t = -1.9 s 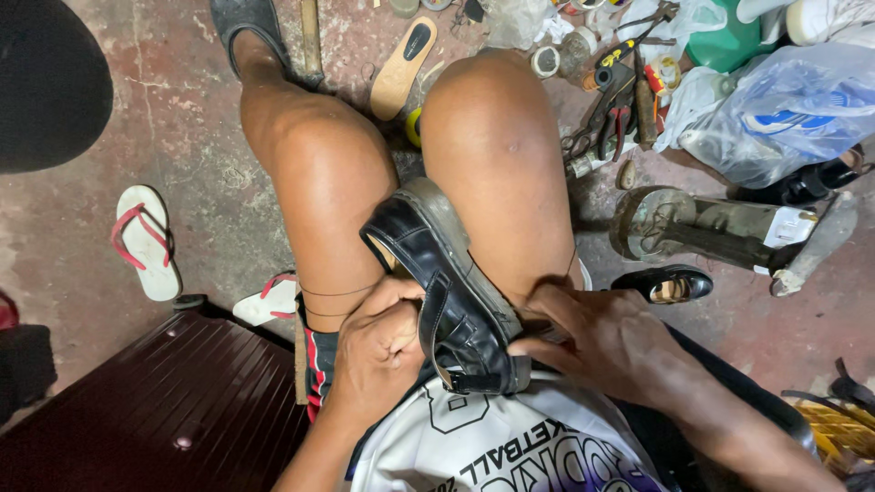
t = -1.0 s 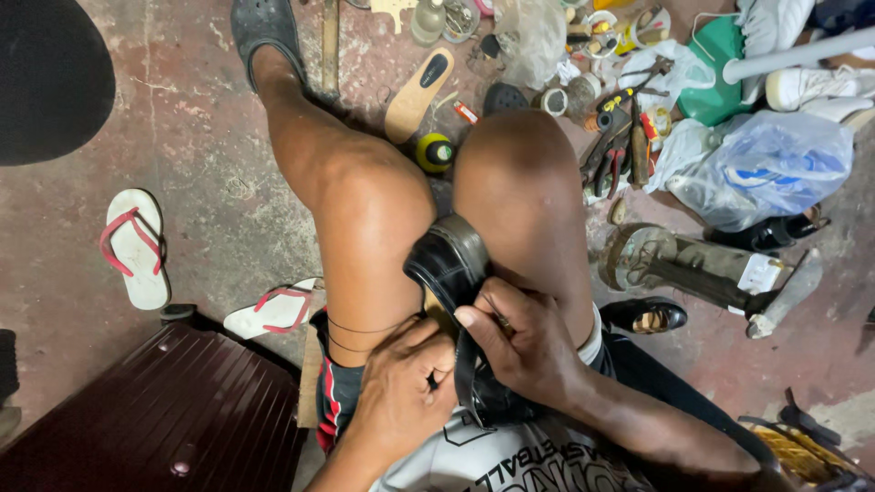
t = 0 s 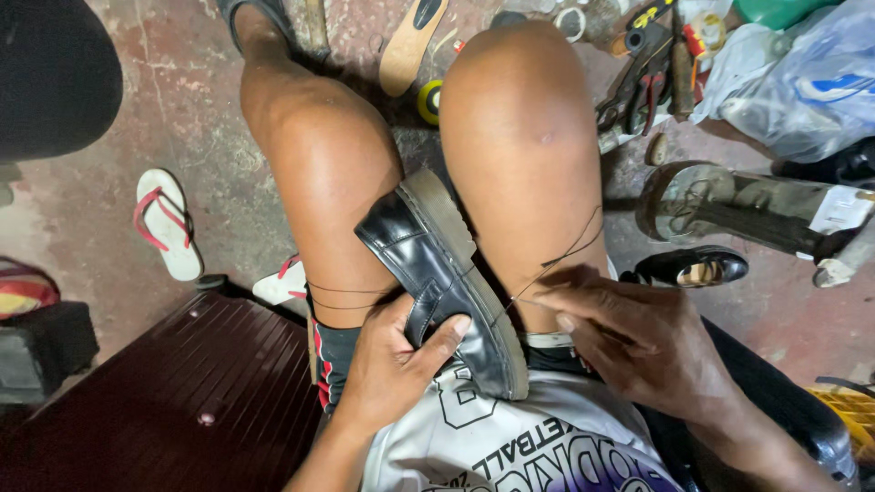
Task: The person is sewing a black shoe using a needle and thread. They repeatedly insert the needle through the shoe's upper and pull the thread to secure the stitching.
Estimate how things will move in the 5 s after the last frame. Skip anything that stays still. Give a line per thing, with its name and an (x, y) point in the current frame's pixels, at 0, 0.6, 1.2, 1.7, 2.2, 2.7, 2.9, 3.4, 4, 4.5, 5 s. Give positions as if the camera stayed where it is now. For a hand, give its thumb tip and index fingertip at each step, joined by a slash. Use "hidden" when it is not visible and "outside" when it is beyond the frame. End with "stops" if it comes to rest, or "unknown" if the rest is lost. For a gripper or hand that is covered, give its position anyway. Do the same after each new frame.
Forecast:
black leather strap shoe: (444, 284) (440, 284) (437, 276) (438, 274) (452, 279) (459, 278) (453, 282) (451, 277) (450, 278) (443, 281) (429, 267)
brass-handled stitching awl: (550, 306) (510, 316) (496, 306) (493, 304) (542, 304) (542, 300) (542, 301) (512, 306) (504, 306) (581, 278) (595, 317)
black sewing thread: (349, 291) (338, 297) (338, 297) (336, 298) (334, 318) (345, 283) (337, 284) (347, 280) (344, 285) (335, 286) (531, 247)
left hand: (462, 324)/(450, 308) (461, 326)/(446, 310) (458, 316)/(441, 320) (429, 332)/(412, 327) (399, 346)/(396, 317) (294, 309)/(271, 301) (412, 327)/(408, 302) (399, 320)/(417, 310) (432, 319)/(425, 324) (427, 314)/(433, 303) (522, 346)/(519, 318)
right hand: (576, 320)/(551, 288) (556, 351)/(516, 305) (522, 322)/(505, 304) (501, 309)/(506, 300) (518, 309)/(522, 299) (519, 307)/(528, 299) (518, 308)/(522, 299) (521, 311)/(521, 300) (519, 320)/(520, 308) (541, 293)/(602, 269) (560, 334)/(589, 307)

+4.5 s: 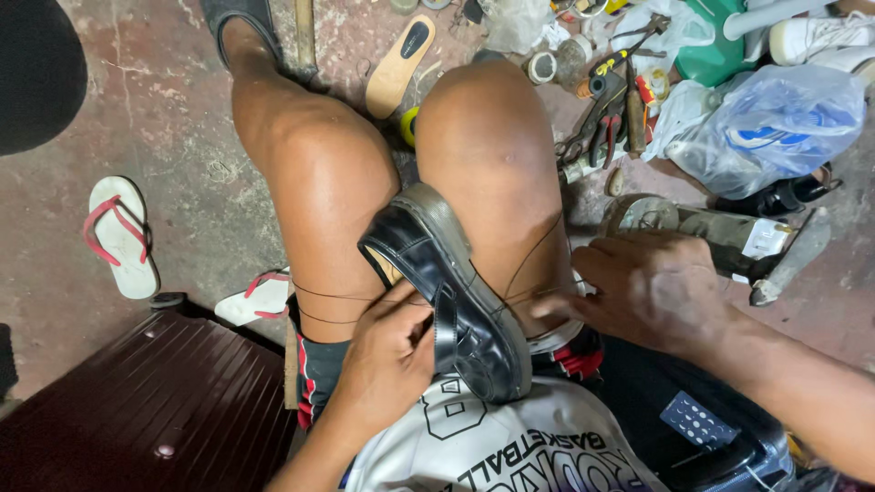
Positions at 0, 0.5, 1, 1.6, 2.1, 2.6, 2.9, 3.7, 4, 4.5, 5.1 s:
black leather strap shoe: (448, 292) (440, 277) (448, 283) (441, 283) (456, 300) (445, 288) (452, 296) (452, 293) (438, 282) (432, 249) (450, 289)
brass-handled stitching awl: (580, 288) (592, 325) (556, 346) (696, 180) (592, 333) (531, 324) hidden hidden hidden (455, 302) (591, 236)
black sewing thread: (339, 297) (534, 260) (524, 331) (531, 278) (526, 279) (344, 286) (507, 281) (322, 301) (320, 297) (315, 299) (522, 286)
left hand: (434, 324)/(441, 313) (533, 351)/(531, 324) (489, 352)/(504, 278) (537, 380)/(486, 253) (417, 342)/(415, 315) (230, 340)/(221, 374) (410, 345)/(407, 315) (386, 339)/(384, 323) (411, 326)/(378, 338) (386, 322)/(350, 346) (481, 321)/(445, 291)
right hand: (544, 303)/(598, 281) (561, 341)/(586, 316) (548, 364)/(547, 332) (669, 209)/(684, 193) (578, 339)/(556, 294) (487, 356)/(495, 282) (563, 336)/(545, 271) (565, 321)/(578, 332) (479, 330)/(496, 342) (432, 296)/(460, 302) (625, 230)/(592, 245)

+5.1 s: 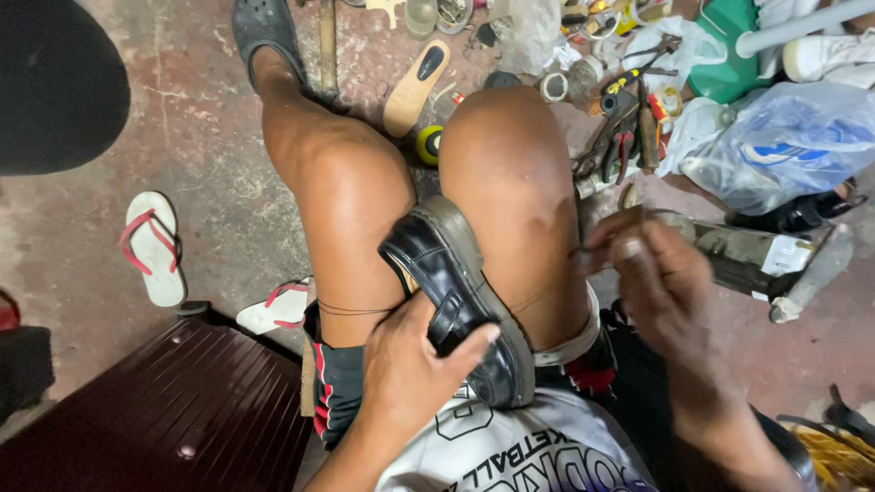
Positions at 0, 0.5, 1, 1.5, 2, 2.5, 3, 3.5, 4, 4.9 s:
brass-handled stitching awl: (593, 250) (565, 297) (519, 332) (509, 326) (503, 322) (496, 317) (525, 313) (510, 315) (506, 320) (572, 304)
black sewing thread: (526, 298) (529, 320) (353, 314) (353, 314) (353, 314) (366, 291) (345, 301) (395, 318) (343, 311) (337, 316)
left hand: (486, 332)/(452, 302) (464, 335)/(457, 323) (465, 336)/(458, 318) (468, 335)/(460, 317) (466, 329)/(457, 321) (378, 326)/(376, 322) (393, 348)/(393, 320) (391, 331)/(401, 322) (444, 331)/(447, 319) (435, 320)/(433, 310)
right hand: (626, 245)/(595, 259) (581, 309)/(568, 282) (552, 346)/(528, 321) (559, 358)/(515, 315) (532, 337)/(508, 316) (502, 319)/(510, 310) (512, 324)/(526, 314) (516, 322)/(525, 313) (519, 330)/(521, 323) (535, 309)/(587, 290)

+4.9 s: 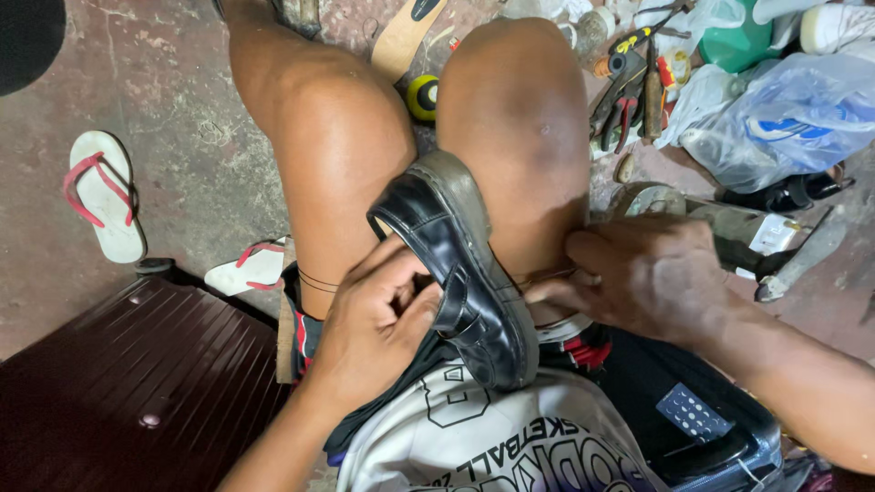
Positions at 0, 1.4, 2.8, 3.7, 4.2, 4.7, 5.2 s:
brass-handled stitching awl: (582, 279) (537, 287) (535, 297) (536, 275) (537, 262) (598, 290) (504, 277)
black sewing thread: (321, 283) (358, 286) (318, 276) (494, 226) (506, 250) (543, 305) (314, 279)
left hand: (433, 292)/(432, 281) (534, 346)/(500, 230) (180, 280)/(169, 322) (428, 307)/(390, 315) (410, 296)/(370, 327) (395, 313)/(386, 311) (426, 313)/(390, 318)
right hand: (541, 282)/(599, 265) (540, 282)/(535, 269) (473, 327)/(497, 249) (540, 279)/(508, 258) (543, 289)/(536, 262) (581, 311)/(584, 307) (479, 280)/(494, 298)

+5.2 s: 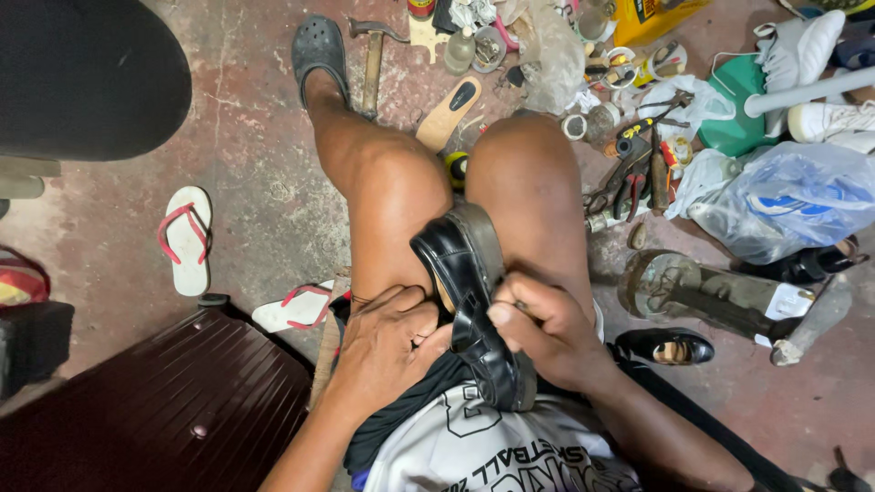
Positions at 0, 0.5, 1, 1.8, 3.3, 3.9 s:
black leather strap shoe: (473, 301) (464, 276) (477, 296) (462, 307) (467, 292) (478, 296)
brass-handled stitching awl: (517, 306) (556, 292) (598, 277) (536, 326) hidden (541, 308)
black sewing thread: (364, 298) (355, 289) (379, 305) (379, 305) (379, 305) (383, 331)
left hand: (451, 331)/(421, 335) (434, 321)/(389, 336) (476, 347)/(446, 309) (469, 324)/(464, 320) (478, 311)/(468, 310) (275, 307)/(263, 311)
right hand: (496, 307)/(508, 324) (482, 295)/(493, 311) (612, 282)/(597, 282) (554, 338)/(542, 319) (524, 323)/(519, 313) (519, 313)/(528, 302)

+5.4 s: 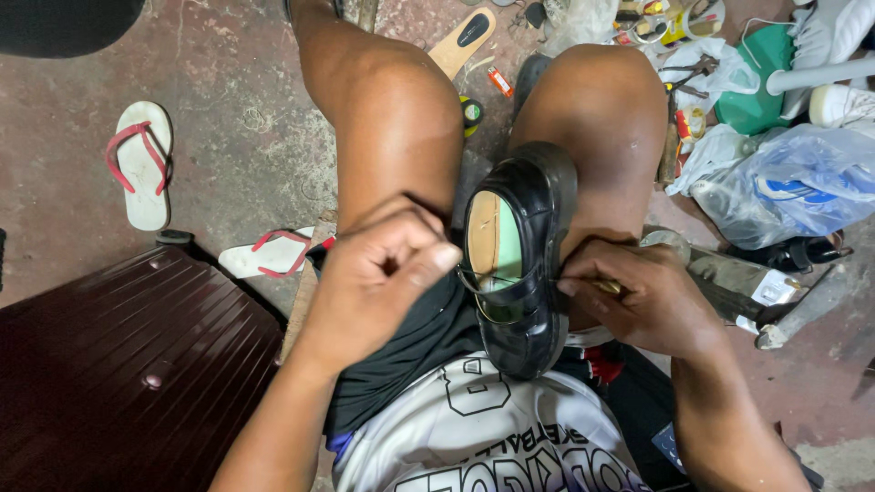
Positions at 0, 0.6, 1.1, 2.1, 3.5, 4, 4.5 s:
black leather strap shoe: (520, 260) (494, 259) (486, 260) (501, 280) (467, 255) (498, 278) (503, 265)
brass-handled stitching awl: (602, 286) (540, 267) (554, 270) (591, 277) stops
black sewing thread: (473, 276) (359, 232) (451, 267) (580, 233) hidden (580, 240) (591, 231)
left hand: (446, 252)/(428, 271) (443, 267)/(437, 251) (429, 261)/(427, 250) (467, 271)/(483, 246) (625, 359)/(673, 340) (475, 277)/(483, 263) (483, 323)/(490, 313)
right hand: (569, 292)/(573, 280) (551, 289)/(539, 262) (567, 295)/(571, 291) (822, 442)/(794, 403) (846, 332)/(836, 295) outside (665, 324)/(657, 294)

